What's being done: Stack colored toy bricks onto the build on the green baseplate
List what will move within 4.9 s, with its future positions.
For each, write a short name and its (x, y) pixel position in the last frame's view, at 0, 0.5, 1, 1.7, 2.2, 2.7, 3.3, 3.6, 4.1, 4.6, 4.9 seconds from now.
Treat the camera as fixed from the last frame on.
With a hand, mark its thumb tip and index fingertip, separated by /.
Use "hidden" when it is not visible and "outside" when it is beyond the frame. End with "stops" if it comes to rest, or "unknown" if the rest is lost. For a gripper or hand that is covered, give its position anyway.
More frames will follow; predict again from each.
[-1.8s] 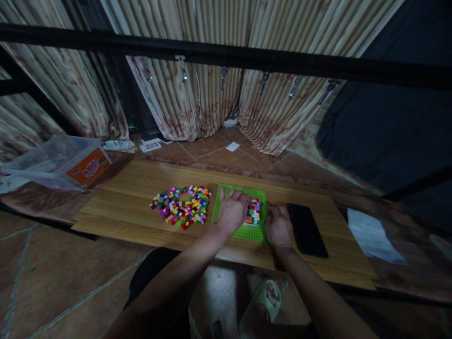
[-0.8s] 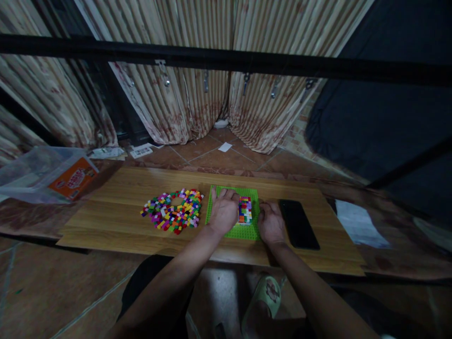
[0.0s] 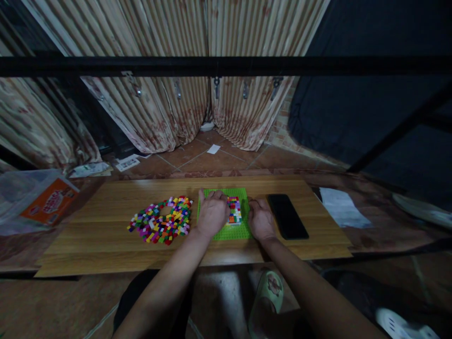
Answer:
left hand: (226, 205)/(226, 205) (225, 204)/(229, 202) (224, 206)/(227, 203) (226, 204)/(229, 196) (226, 204)/(228, 202) (226, 204)/(227, 198) (226, 204)/(228, 193) (225, 205)/(229, 202) stops

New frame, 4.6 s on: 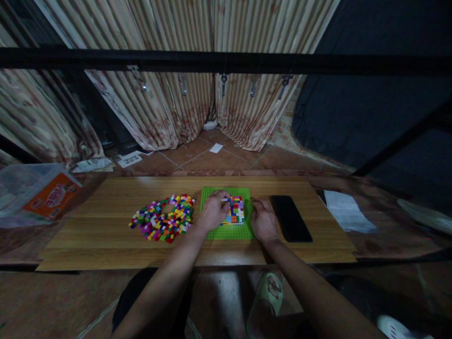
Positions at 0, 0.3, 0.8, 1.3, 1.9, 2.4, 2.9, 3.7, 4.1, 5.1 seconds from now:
small dark toy brick: hidden hidden hidden hidden hidden hidden (179, 205) (225, 204) (227, 203) hidden
left hand: (227, 204)/(232, 200) (228, 204)/(233, 202) (229, 198)/(231, 197) (230, 199)/(233, 198) (200, 200)/(204, 192) (175, 216)/(179, 211) (176, 210)/(185, 208) (223, 205)/(230, 202) (226, 204)/(231, 202) (223, 211)/(229, 204)

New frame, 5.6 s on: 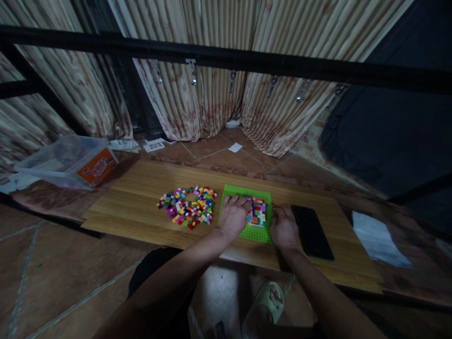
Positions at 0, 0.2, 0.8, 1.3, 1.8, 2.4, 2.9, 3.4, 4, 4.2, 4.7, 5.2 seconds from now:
small red toy brick: hidden hidden hidden (217, 194) (234, 200) (242, 202) (248, 205) (248, 206) (248, 206) (248, 206) hidden hidden
left hand: (246, 209)/(251, 206) (245, 211)/(251, 205) (208, 193)/(212, 189) (217, 194)/(220, 195) (236, 202)/(240, 201) (244, 204)/(247, 203) (248, 206)/(252, 206) (248, 206)/(252, 205) (249, 208)/(252, 205) (250, 208)/(253, 207) (248, 206)/(251, 206) (246, 202)/(251, 201)

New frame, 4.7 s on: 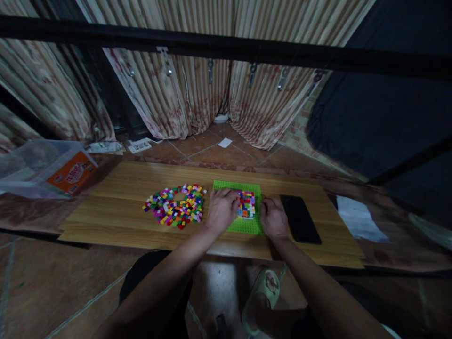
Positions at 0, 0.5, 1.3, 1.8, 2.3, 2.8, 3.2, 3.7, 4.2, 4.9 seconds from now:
left hand: (237, 200)/(240, 200) (235, 196)/(240, 195) (235, 196)/(239, 198) (235, 201)/(238, 200) (231, 203)/(236, 196) (245, 206)/(242, 200) (241, 204)/(241, 200) (238, 205)/(240, 200) (239, 203)/(237, 202) (238, 200)/(241, 199)

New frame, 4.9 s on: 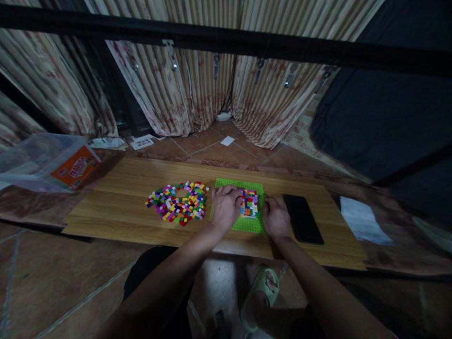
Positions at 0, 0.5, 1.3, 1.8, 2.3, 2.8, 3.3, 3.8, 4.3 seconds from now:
small pale pink toy brick: (207, 189) (207, 189) (207, 189) (207, 189) (207, 189) (218, 186) (234, 193) (239, 190) (239, 191)
left hand: (241, 198)/(243, 197) (242, 198)/(246, 198) (235, 205)/(244, 196) (195, 190)/(203, 187) (205, 191)/(209, 188) (217, 188)/(220, 186) (233, 198)/(240, 197) (235, 199)/(241, 191) (237, 198)/(240, 188)

